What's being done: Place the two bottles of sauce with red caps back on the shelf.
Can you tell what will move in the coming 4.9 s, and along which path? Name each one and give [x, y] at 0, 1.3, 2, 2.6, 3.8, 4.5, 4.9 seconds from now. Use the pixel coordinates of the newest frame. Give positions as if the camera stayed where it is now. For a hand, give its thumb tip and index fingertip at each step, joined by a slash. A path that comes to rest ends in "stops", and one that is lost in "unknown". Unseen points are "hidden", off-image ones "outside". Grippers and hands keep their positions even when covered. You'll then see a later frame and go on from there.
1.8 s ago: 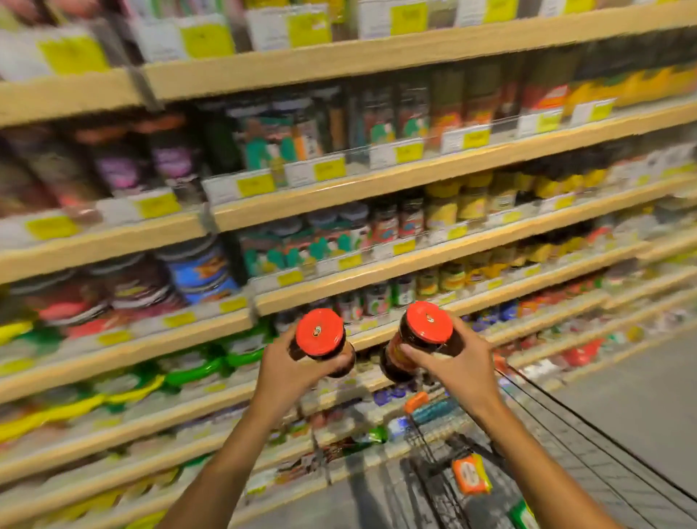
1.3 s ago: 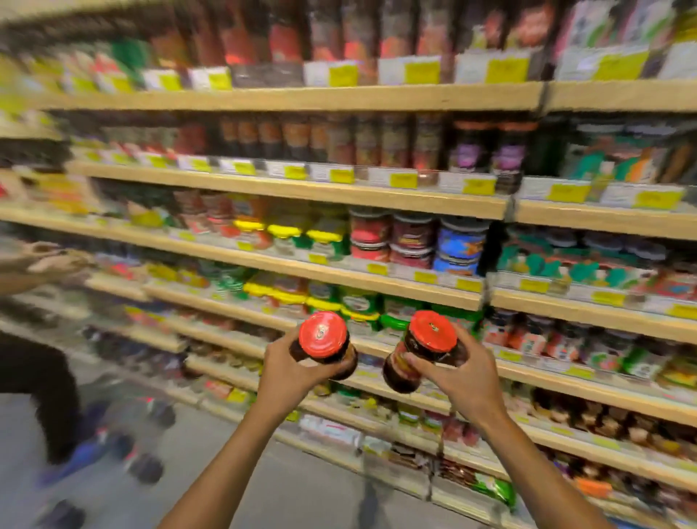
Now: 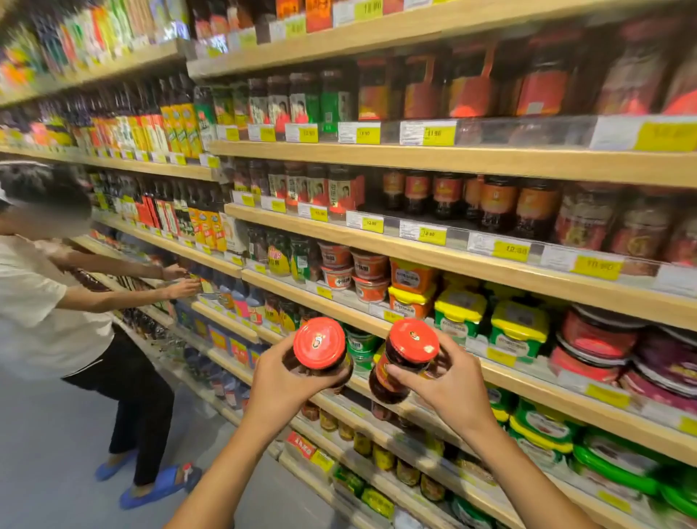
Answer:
red-capped sauce jar: [322, 352] [333, 244] [335, 236] [337, 238] [361, 195] [385, 193] [390, 197]
red-capped sauce jar with paper seal: [402, 359] [391, 228] [419, 197] [422, 194] [428, 199] stops
left hand: [346, 376]/[326, 337] [321, 253]/[322, 223] [322, 245]/[324, 214] [326, 250]/[325, 217] [361, 202]/[345, 168] [382, 191]/[362, 199] [373, 206]/[358, 199]
right hand: [388, 374]/[411, 325] [353, 230]/[396, 196] [383, 208]/[419, 174] [403, 197]/[416, 211] [394, 242]/[417, 214] [391, 244]/[413, 218] [394, 250]/[416, 222]

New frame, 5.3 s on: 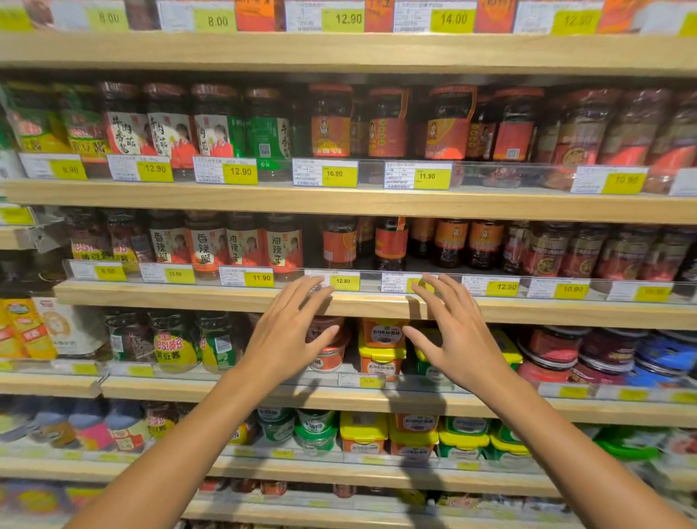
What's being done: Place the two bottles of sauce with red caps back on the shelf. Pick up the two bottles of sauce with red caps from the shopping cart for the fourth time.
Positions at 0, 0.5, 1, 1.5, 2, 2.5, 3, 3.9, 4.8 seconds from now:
left hand: [334, 326]/[329, 287] [360, 338]/[358, 304] [633, 431]/[623, 383] outside outside outside outside outside outside
right hand: [408, 327]/[416, 287] [438, 349]/[449, 310] outside outside outside outside outside outside outside

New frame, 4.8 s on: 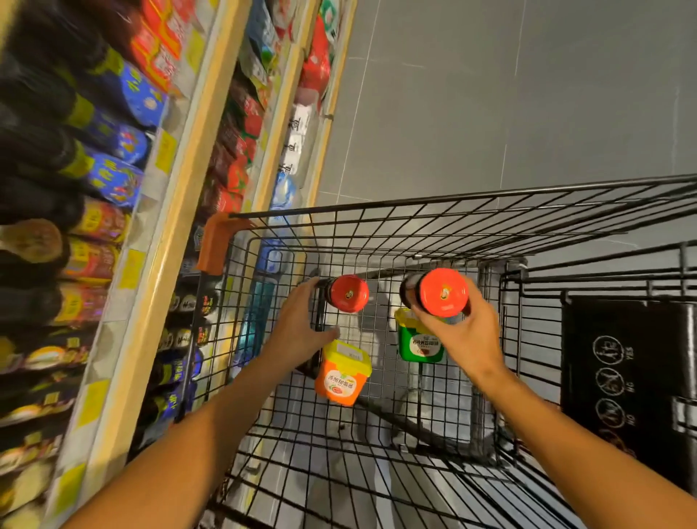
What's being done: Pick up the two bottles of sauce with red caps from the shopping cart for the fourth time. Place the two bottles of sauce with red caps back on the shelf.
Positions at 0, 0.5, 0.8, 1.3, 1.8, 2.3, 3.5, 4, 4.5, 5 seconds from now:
red-capped sauce jar with orange label: [343, 293] [344, 293] [333, 300] [213, 294] hidden hidden hidden hidden hidden hidden
red-capped sauce jar with orange label: [435, 292] [430, 313] [444, 322] hidden hidden hidden hidden hidden hidden hidden
left hand: [341, 331]/[317, 279] [362, 316]/[338, 276] [359, 324]/[332, 289] [289, 487]/[177, 287] unknown
right hand: [412, 315]/[438, 280] [407, 340]/[437, 296] [417, 352]/[451, 304] unknown

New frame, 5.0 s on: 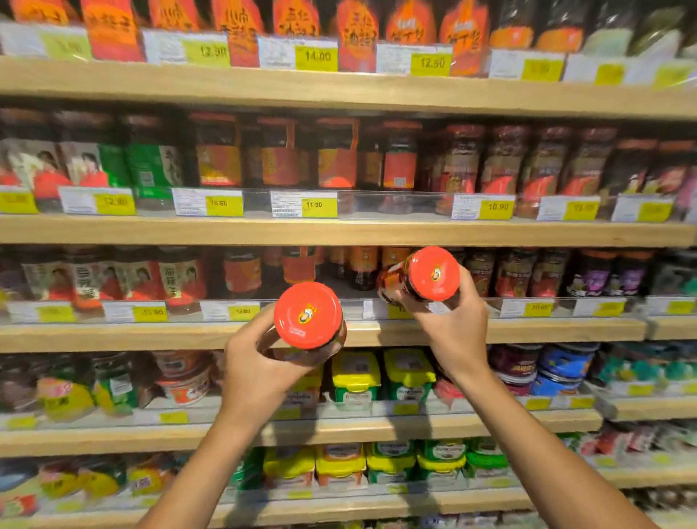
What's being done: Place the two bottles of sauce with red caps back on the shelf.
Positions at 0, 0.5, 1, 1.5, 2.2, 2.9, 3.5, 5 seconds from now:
red-capped sauce jar with orange label: [311, 324] [309, 315] [320, 319] [322, 303] [347, 274] [348, 273] [349, 274] hidden
red-capped sauce jar with orange label: [419, 279] [410, 271] [399, 268] [393, 269] [394, 271] [394, 271] [394, 271] hidden
left hand: [344, 346]/[315, 308] [340, 341]/[319, 297] [347, 346]/[322, 302] [349, 325]/[322, 282] [368, 291]/[340, 263] [358, 278]/[327, 281] [390, 398]/[391, 344] outside
right hand: [396, 296]/[429, 263] [386, 287]/[420, 251] [386, 271]/[414, 288] [377, 270]/[411, 285] [417, 329]/[438, 285] [421, 334]/[438, 289] [443, 373]/[452, 330] outside

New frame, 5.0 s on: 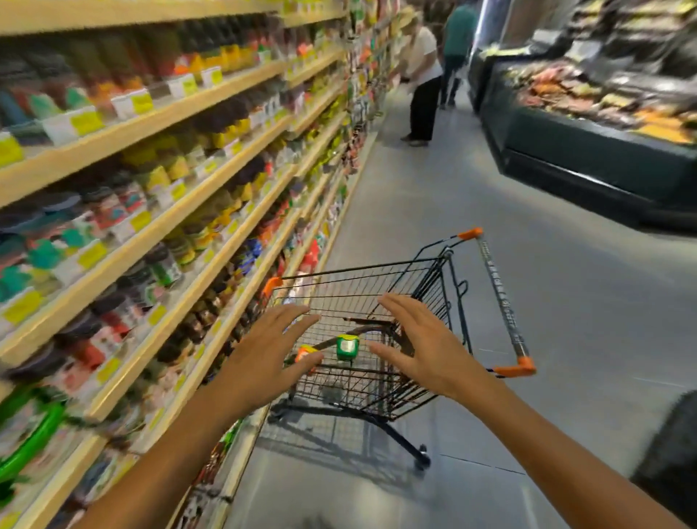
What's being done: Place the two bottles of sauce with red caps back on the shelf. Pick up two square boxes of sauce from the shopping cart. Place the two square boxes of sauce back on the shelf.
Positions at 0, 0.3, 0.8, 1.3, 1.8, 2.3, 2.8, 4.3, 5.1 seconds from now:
orange square sauce tub with yellow lid: [306, 356] [306, 356] [306, 356] [306, 356] [306, 356] [306, 356] [308, 355] [289, 213] [216, 198]
green square sauce tub with yellow lid: [347, 348] [347, 348] [347, 348] [347, 348] [347, 348] [346, 346] [343, 347] [335, 213] [283, 184]
left hand: [320, 352]/[320, 316] [310, 308]/[315, 284] [310, 292]/[314, 280] [320, 313]/[317, 304] [320, 335]/[323, 321] [317, 345]/[321, 329] [300, 357]/[305, 335] [280, 227]/[282, 193] [217, 219]/[197, 173]
right hand: [373, 344]/[380, 294] [364, 307]/[377, 271] [362, 299]/[375, 277] [362, 310]/[367, 294] [350, 343]/[355, 326] [350, 360]/[350, 336] [347, 359]/[346, 337] [338, 234]/[343, 198] [293, 210]/[286, 163]

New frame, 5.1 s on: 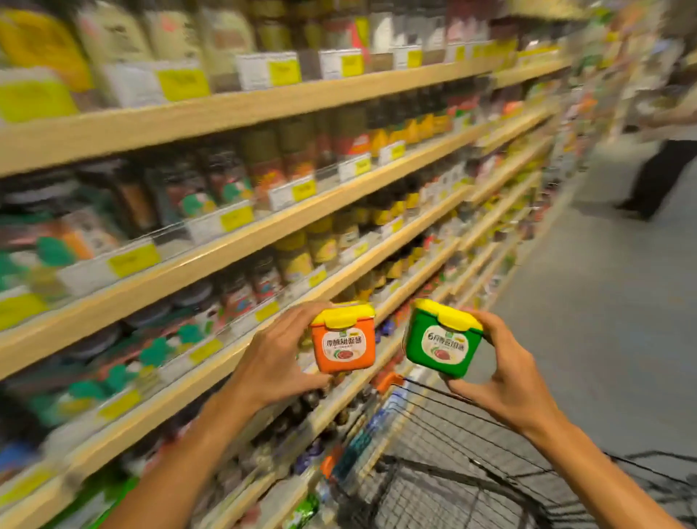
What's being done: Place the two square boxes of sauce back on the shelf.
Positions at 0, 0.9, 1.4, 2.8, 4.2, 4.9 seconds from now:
green square sauce tub with yellow lid: [443, 338] hidden hidden hidden outside outside

